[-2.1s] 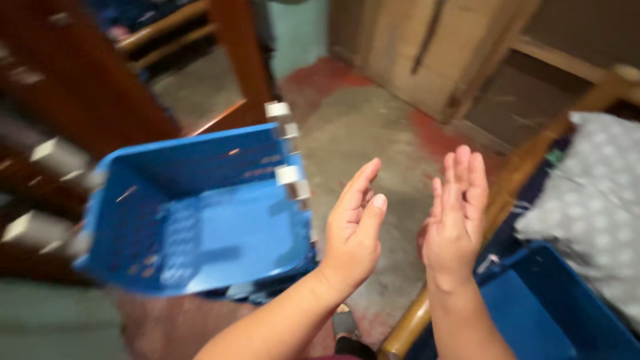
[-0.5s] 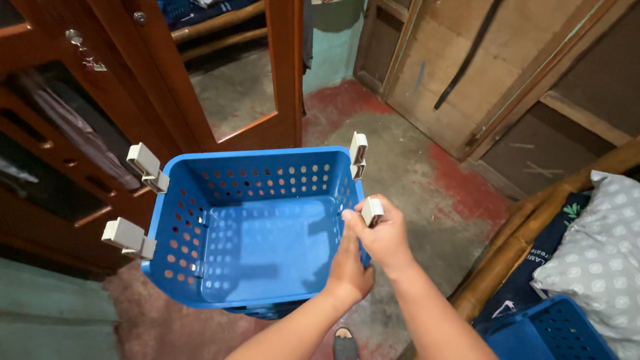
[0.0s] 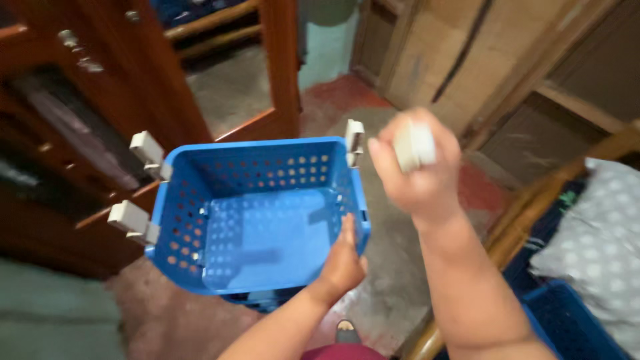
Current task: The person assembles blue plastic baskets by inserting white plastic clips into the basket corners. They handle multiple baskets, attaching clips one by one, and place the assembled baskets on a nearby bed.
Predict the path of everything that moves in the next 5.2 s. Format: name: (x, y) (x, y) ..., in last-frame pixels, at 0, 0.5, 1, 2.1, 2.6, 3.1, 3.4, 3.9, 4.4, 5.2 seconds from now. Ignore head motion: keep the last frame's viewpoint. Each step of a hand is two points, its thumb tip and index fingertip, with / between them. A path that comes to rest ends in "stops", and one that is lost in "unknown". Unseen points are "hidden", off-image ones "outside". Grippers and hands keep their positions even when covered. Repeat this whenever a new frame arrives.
white plastic clip: (414, 148) (384, 161) (376, 150) (324, 175) (323, 176) (327, 177) (330, 177) (377, 179) (512, 237) (537, 343)
white plastic clip: (354, 142) (354, 142) (354, 142) (340, 134) (340, 134) (365, 72) (360, 120) (404, 162) (545, 254) (543, 350)
left hand: (363, 260)/(348, 220) (372, 242)/(337, 203) (370, 195)/(353, 174) (357, 182)/(341, 180) (355, 188)/(346, 183) (356, 193)/(343, 190) (357, 190)/(343, 185) (385, 200)/(375, 187) (504, 269)/(505, 248) (531, 338)/(530, 341)
right hand: (380, 149)/(393, 157) (360, 159)/(368, 157) (355, 149)/(360, 128) (318, 136)/(327, 129) (324, 131)/(331, 135) (356, 44)/(363, 57) (345, 103)/(355, 109) (393, 170)/(393, 146) (487, 241)/(519, 229) (518, 337)/(536, 344)

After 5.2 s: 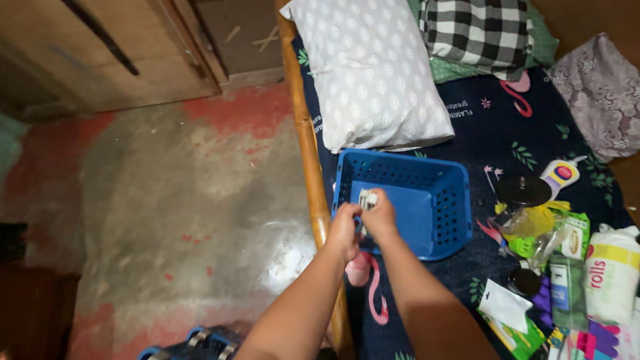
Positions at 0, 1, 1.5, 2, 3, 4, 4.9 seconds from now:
stacked blue basket rack: (195, 345) (195, 345) (195, 345) outside outside outside outside
white plastic clip: (363, 205) (386, 204) (386, 204) hidden hidden hidden hidden
white plastic clip: (371, 202) (387, 203) (387, 203) hidden hidden hidden hidden
left hand: (358, 207)/(360, 207) (248, 189)/(245, 172) outside outside outside outside outside
right hand: (358, 205)/(369, 194) (252, 193)/(265, 153) outside outside outside outside outside

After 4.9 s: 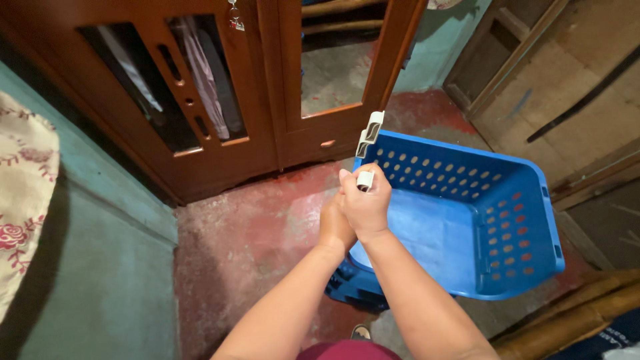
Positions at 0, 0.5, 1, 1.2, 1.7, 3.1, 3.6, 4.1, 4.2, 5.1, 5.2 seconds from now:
white plastic clip: (365, 181) (402, 75) (386, 166) (382, 168) (365, 169) (364, 178) (361, 171) (434, 191) (452, 200) outside outside
white plastic clip: (370, 134) (370, 134) (370, 134) (370, 134) (368, 117) (368, 122) (414, 116) (471, 183) (490, 195) outside outside
left hand: (367, 203)/(360, 199) (348, 198)/(349, 171) (378, 186)/(368, 147) (386, 186)/(375, 146) (372, 179)/(364, 168) (365, 195)/(359, 190) (371, 181)/(361, 174) (457, 208)/(458, 191) (473, 222)/(474, 205) outside outside
right hand: (342, 171)/(352, 180) (366, 72)/(383, 82) (380, 147)/(376, 150) (373, 158)/(373, 145) (357, 112)/(367, 94) (351, 115)/(361, 116) (403, 90)/(417, 88) (467, 179)/(465, 170) (490, 190)/(487, 179) outside outside

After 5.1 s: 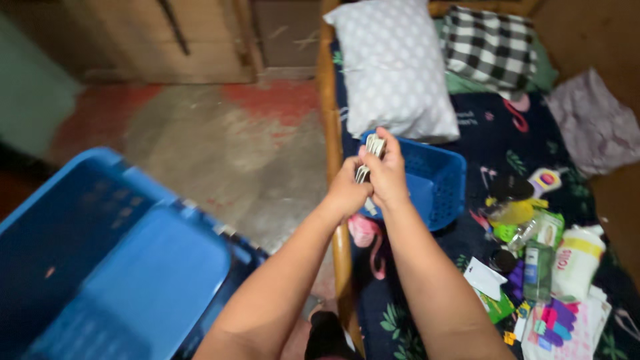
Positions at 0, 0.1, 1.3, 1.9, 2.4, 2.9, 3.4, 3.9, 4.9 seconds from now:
blue perforated plastic basket: (115, 270) (115, 270) (115, 270) (115, 270) (115, 270) (132, 267) (145, 237) (160, 225) (179, 232)
white plastic clip: (363, 177) (375, 182) (393, 207) (393, 207) hidden hidden hidden hidden hidden
white plastic clip: (375, 149) (387, 161) (401, 211) (401, 211) hidden hidden hidden hidden hidden
left hand: (373, 186)/(368, 162) (387, 187)/(385, 171) (329, 166)/(327, 155) (119, 287)/(101, 256) outside outside outside (150, 355)/(136, 350) (165, 351)/(160, 353)
right hand: (363, 152)/(377, 131) (376, 160)/(390, 142) (328, 156)/(326, 144) (97, 262)/(80, 247) outside outside outside outside outside

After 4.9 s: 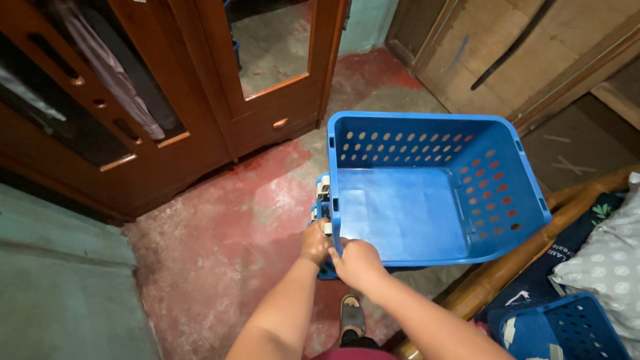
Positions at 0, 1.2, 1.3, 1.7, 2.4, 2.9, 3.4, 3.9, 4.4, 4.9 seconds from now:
blue perforated plastic basket: (430, 190) (404, 176) (406, 176) (401, 181) (400, 184) (400, 181) (405, 180) (411, 181) (396, 179) (400, 181)
left hand: (334, 231)/(331, 228) (314, 244)/(315, 222) (307, 232)/(305, 213) (308, 204)/(306, 190) (311, 205)/(310, 195) (313, 206)/(312, 200) (310, 208)/(311, 203) (311, 207)/(308, 204) (300, 228)/(292, 210) (315, 249)/(311, 231)
right hand: (331, 251)/(335, 247) (287, 180)/(304, 176) (290, 180)/(306, 175) (294, 188)/(307, 187) (296, 191)/(307, 176) (302, 196)/(310, 183) (304, 202)/(315, 180) (321, 185)/(321, 184) (296, 173)/(301, 168) (292, 175)/(299, 170)

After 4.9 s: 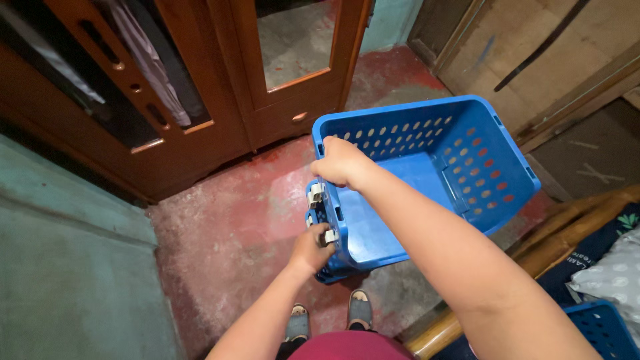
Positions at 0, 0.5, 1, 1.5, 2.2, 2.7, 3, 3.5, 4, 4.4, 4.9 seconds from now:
blue perforated plastic basket: (422, 180) (424, 184) (422, 185) (413, 184) (410, 174) (399, 178) (393, 176) (376, 172) (371, 169) (375, 165) (364, 164)
left hand: (332, 244)/(329, 226) (332, 248)/(327, 231) (334, 250)/(328, 236) (330, 266)/(325, 234) (346, 246)/(327, 212) (318, 229)/(317, 212) (305, 208)/(305, 194) (290, 177)/(283, 161) (401, 196)/(382, 158) (472, 251)/(455, 197) (437, 240)/(440, 207)
right hand: (315, 169)/(322, 164) (321, 169)/(325, 160) (312, 178)/(323, 163) (306, 183)/(313, 155) (303, 164)/(314, 144) (362, 158)/(377, 136) (433, 150)/(454, 130) (474, 173)/(490, 154) (478, 179)/(479, 166) (418, 245)/(416, 231) (406, 235)/(399, 236)

